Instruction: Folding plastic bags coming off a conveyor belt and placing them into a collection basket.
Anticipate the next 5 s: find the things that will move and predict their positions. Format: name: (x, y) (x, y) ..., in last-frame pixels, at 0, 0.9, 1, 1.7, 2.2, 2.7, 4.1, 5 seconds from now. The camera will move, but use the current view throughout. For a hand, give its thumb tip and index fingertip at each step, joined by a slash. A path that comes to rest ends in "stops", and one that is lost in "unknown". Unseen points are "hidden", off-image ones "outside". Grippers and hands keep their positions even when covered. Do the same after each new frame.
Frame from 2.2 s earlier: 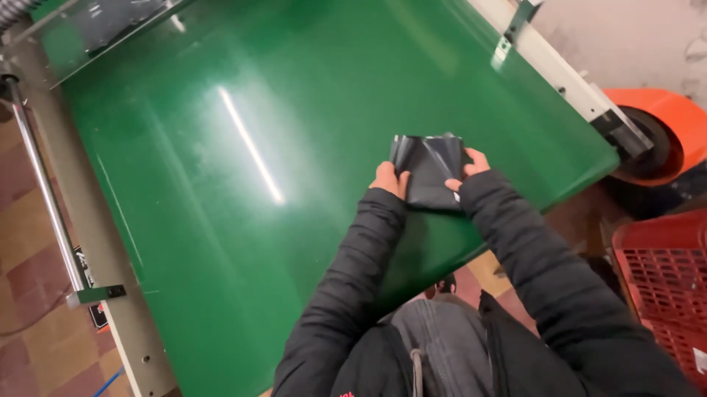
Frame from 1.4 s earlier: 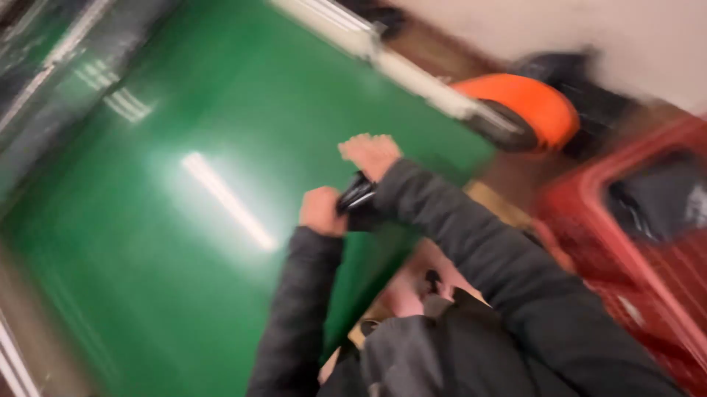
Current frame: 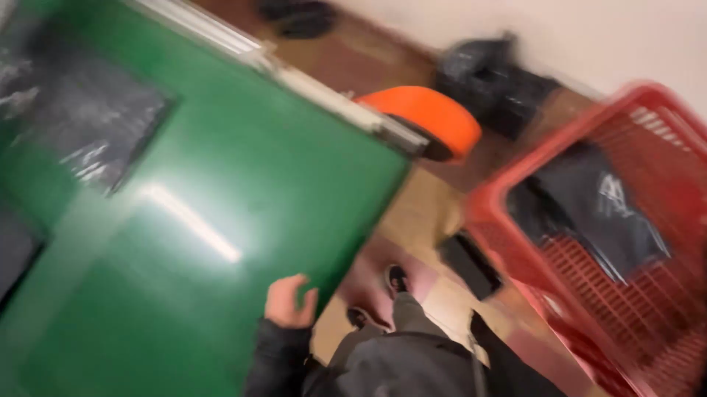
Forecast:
black plastic bag: (88, 116) (194, 203) (211, 208) (171, 218) (225, 205) (226, 195) (268, 235) (310, 201)
left hand: (311, 288)/(302, 278) (320, 350)/(304, 331) (323, 352)/(308, 333) (265, 276)/(259, 271) (201, 210)/(199, 207) (192, 202)/(176, 204) (316, 264)/(321, 257) (254, 255)/(240, 249)
right hand: (506, 239)/(498, 226) (320, 179)/(338, 154) (310, 175)/(326, 149) (332, 177)/(311, 156) (271, 141)/(271, 131) (255, 131)/(252, 112) (330, 271)/(308, 271) (340, 179)/(348, 158)

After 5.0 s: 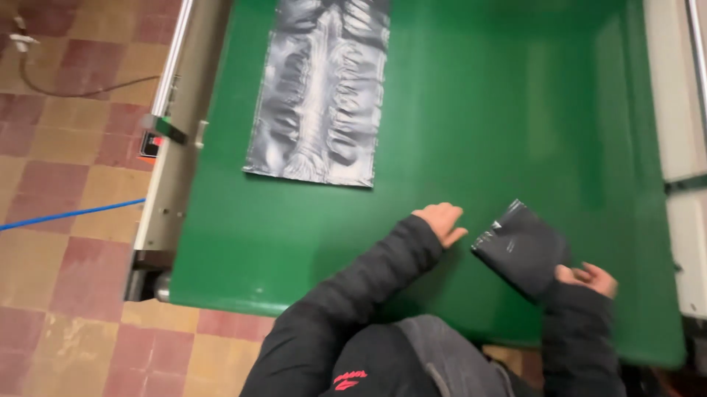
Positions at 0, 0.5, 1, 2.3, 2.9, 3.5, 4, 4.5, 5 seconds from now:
black plastic bag: (521, 250) (553, 243) (553, 243) (553, 243) (553, 243) (553, 243) hidden hidden hidden
black plastic bag: (323, 88) (335, 81) (366, 147) (379, 201) (389, 212) (407, 215) (550, 234) (549, 237) outside
left hand: (462, 231)/(456, 213) (360, 185)/(351, 164) (298, 241)/(301, 232) (304, 159)/(344, 169) (337, 241)/(333, 240) (392, 203)/(377, 191) (520, 214)/(499, 206) (529, 227)/(510, 209) outside
right hand: (557, 269)/(576, 265) (386, 155)/(392, 131) (432, 248)/(428, 241) (427, 237)/(419, 230) (369, 266)/(362, 241) (418, 229)/(427, 228) (555, 247)/(597, 238) (552, 248)/(592, 234) outside

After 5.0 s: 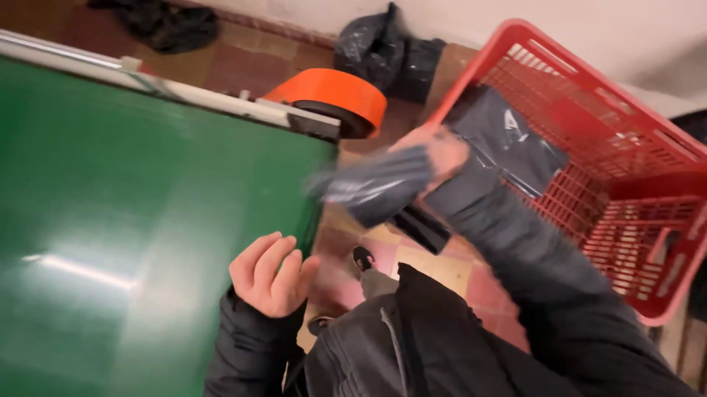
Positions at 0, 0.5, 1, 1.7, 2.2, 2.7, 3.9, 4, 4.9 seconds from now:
black plastic bag: (373, 185) (518, 136) (502, 150) hidden hidden hidden hidden hidden hidden
black plastic bag: hidden hidden outside (75, 274) (3, 386) outside (47, 350) (53, 352) (184, 281)
left hand: (309, 250)/(296, 251) (272, 288)/(264, 282) (277, 322)/(266, 318) outside (229, 341)/(185, 342) (157, 388)/(154, 380) (129, 336)/(130, 315) (103, 382)/(130, 331) (183, 291)/(183, 293)
right hand: (399, 199)/(388, 186) (537, 130)/(537, 115) (401, 171)/(396, 154) (247, 192)/(251, 149) (198, 212)/(173, 179) (249, 239)/(224, 239) (154, 255)/(139, 267) (180, 252)/(163, 262) (245, 238)/(236, 236)

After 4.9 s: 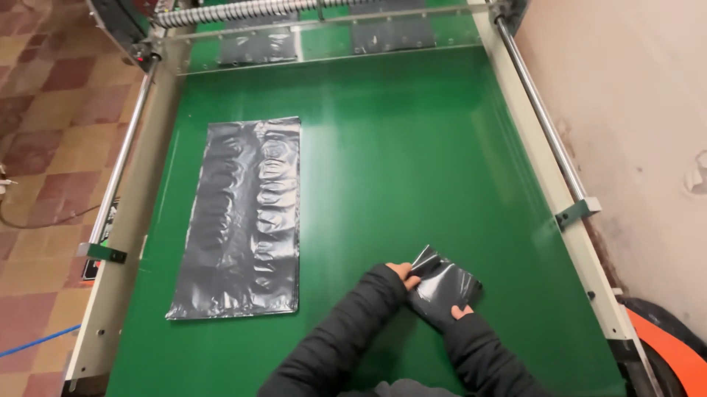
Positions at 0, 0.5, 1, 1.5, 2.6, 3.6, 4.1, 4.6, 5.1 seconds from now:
black plastic bag: (444, 287) (439, 251) (439, 251) (439, 251) (439, 251) (439, 251) hidden hidden hidden
black plastic bag: (243, 217) (242, 176) (229, 197) (270, 241) (304, 254) (344, 274) (444, 250) (513, 294) outside
left hand: (419, 278)/(408, 273) (315, 271)/(291, 236) (288, 270)/(280, 259) (243, 303)/(247, 294) (245, 246)/(270, 240) (324, 261)/(317, 250) (427, 241)/(412, 228) (475, 272)/(484, 266) (533, 349)/(556, 332)
right hand: (452, 299)/(445, 286) (371, 255)/(368, 235) (302, 264)/(287, 241) (361, 289)/(355, 278) (367, 278)/(357, 269) (364, 290)/(374, 280) (454, 258)/(479, 242) (509, 279)/(545, 246) outside

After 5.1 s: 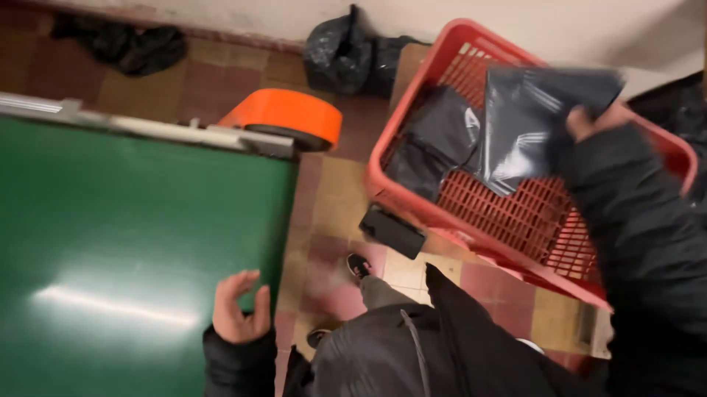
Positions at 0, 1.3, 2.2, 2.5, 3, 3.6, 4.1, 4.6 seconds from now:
black plastic bag: outside outside outside (148, 364) (176, 331) (159, 369) (145, 307) (150, 304)
left hand: (264, 285)/(242, 271) outside outside outside (302, 387)/(264, 380) outside (85, 350)/(88, 346) (101, 344)/(100, 339)
right hand: (570, 101)/(562, 73) (305, 224)/(303, 219) (274, 273)/(269, 251) (264, 263)/(269, 234) (296, 256)/(302, 222) (288, 259)/(265, 234) (119, 219)/(145, 222) (135, 253)/(122, 244)

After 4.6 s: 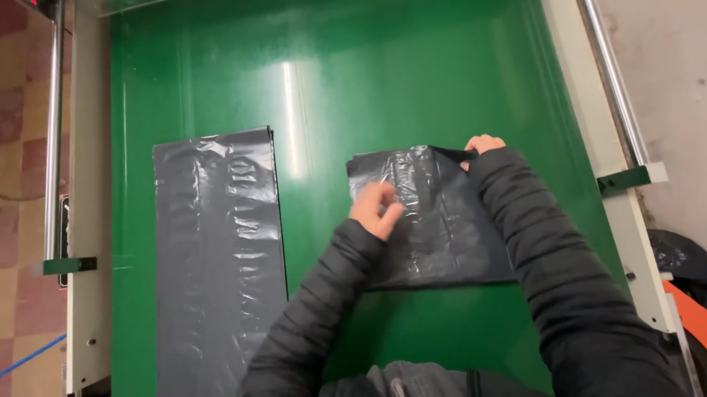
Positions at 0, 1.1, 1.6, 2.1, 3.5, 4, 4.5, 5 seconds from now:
black plastic bag: (431, 218) (452, 292) (459, 306) (495, 285) stops
black plastic bag: (218, 259) (218, 259) (218, 259) (248, 240) (320, 222) (315, 248) (306, 273) (348, 265)
left hand: (393, 199)/(387, 186) (416, 277)/(412, 293) (418, 291)/(404, 277) outside/(253, 391) (209, 193)/(201, 187) (192, 228)/(246, 224) (223, 341)/(201, 315) (297, 291)/(300, 285)
right hand: (463, 165)/(472, 151) (434, 313)/(424, 300) (505, 308)/(502, 301) (308, 376)/(295, 340) (305, 164)/(307, 155) (305, 231)/(299, 224) (324, 323)/(305, 315) (341, 314)/(337, 301)

